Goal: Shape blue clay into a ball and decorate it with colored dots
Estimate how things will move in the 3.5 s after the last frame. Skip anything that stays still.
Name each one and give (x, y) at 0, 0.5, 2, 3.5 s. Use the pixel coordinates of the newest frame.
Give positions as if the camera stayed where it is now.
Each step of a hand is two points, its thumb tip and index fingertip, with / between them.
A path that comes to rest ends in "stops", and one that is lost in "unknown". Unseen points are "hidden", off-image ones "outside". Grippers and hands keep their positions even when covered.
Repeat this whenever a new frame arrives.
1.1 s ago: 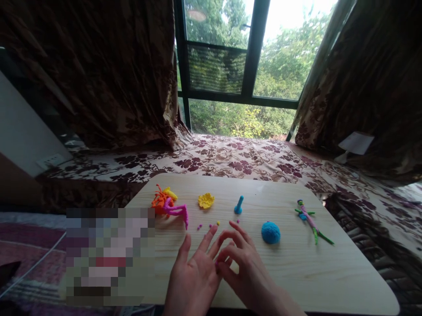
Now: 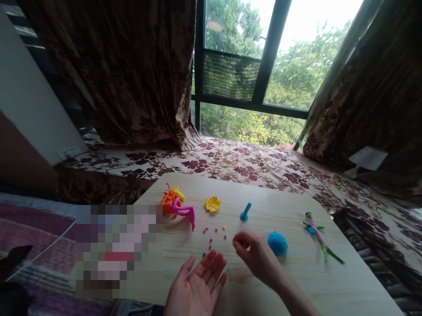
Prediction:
left hand: (204, 255)/(215, 251) (205, 244)/(225, 234) (206, 237)/(224, 227) (146, 230)/(175, 216)
right hand: (238, 243)/(235, 250) (220, 290)/(212, 278) (228, 289)/(218, 282) (181, 261)/(166, 256)

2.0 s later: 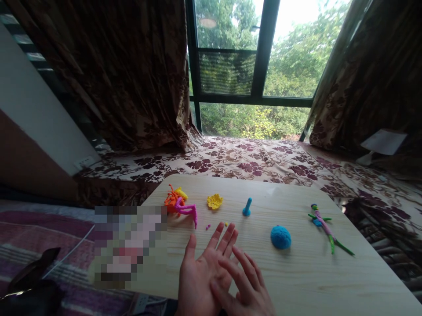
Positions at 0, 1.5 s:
left hand: (202, 235)/(221, 224) (147, 231)/(175, 217)
right hand: (223, 284)/(213, 277) (181, 258)/(166, 254)

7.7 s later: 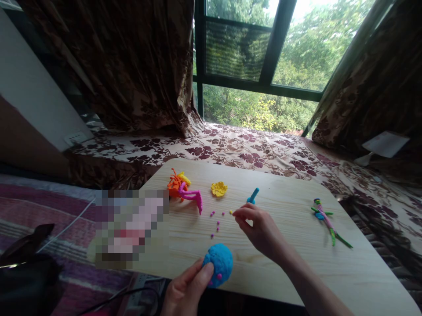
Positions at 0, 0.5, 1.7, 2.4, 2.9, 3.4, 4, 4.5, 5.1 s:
blue clay dome: (218, 264) (205, 257) (219, 275) (201, 258) (197, 254) (213, 255) (215, 250) (213, 249) (193, 256)
left hand: (211, 261)/(217, 257) (201, 260)/(207, 250) (214, 264)/(220, 262) (194, 256)/(200, 253) (189, 251)/(194, 247) (206, 252)/(212, 245) (214, 249)/(215, 236) (212, 248)/(213, 235) (188, 252)/(190, 242)
right hand: (236, 221)/(231, 222) (222, 216)/(220, 221) (235, 253)/(214, 251) (229, 221)/(224, 222) (218, 226)/(215, 230) (224, 251)/(216, 255) (241, 255)/(215, 253) (234, 250)/(213, 244) (221, 216)/(216, 218)

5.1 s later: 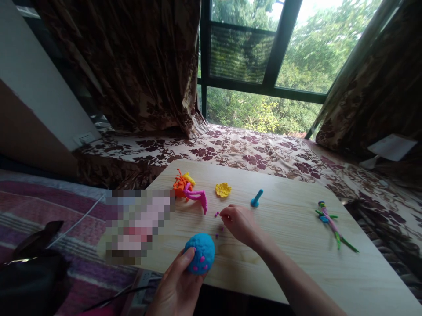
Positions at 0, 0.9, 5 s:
blue clay dome: (200, 254) (230, 254) (340, 193)
left hand: (196, 250)/(198, 241) (227, 248)/(230, 240) (337, 184)/(322, 176)
right hand: (226, 216)/(222, 218) (239, 248)/(232, 251) unknown

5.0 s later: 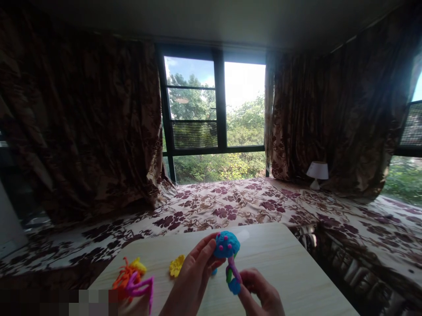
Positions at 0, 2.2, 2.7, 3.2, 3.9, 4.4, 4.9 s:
blue clay dome: (226, 245) outside hidden hidden outside outside outside
left hand: (216, 241)/(219, 233) outside/(168, 304) unknown

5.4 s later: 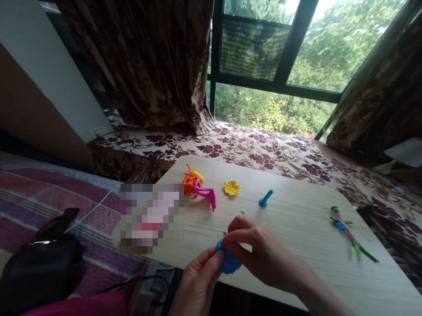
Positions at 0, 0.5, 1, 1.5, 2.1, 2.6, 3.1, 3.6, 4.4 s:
blue clay dome: (228, 257) (200, 246) (206, 247) (221, 245) (232, 255) (240, 246) (271, 253) (316, 239) (315, 235)
left hand: (222, 249)/(229, 241) (196, 245)/(201, 238) (202, 250)/(207, 235) (217, 247)/(219, 236) (228, 248)/(232, 239) (233, 246)/(235, 231) (250, 242)/(253, 234) unknown
right hand: (234, 246)/(224, 253) (238, 221)/(229, 222) (229, 227)/(225, 233) (230, 242)/(227, 247) (238, 247)/(220, 254) (257, 236)/(249, 221) (290, 243)/(274, 225) (316, 229)/(303, 218) (245, 209)/(245, 211)

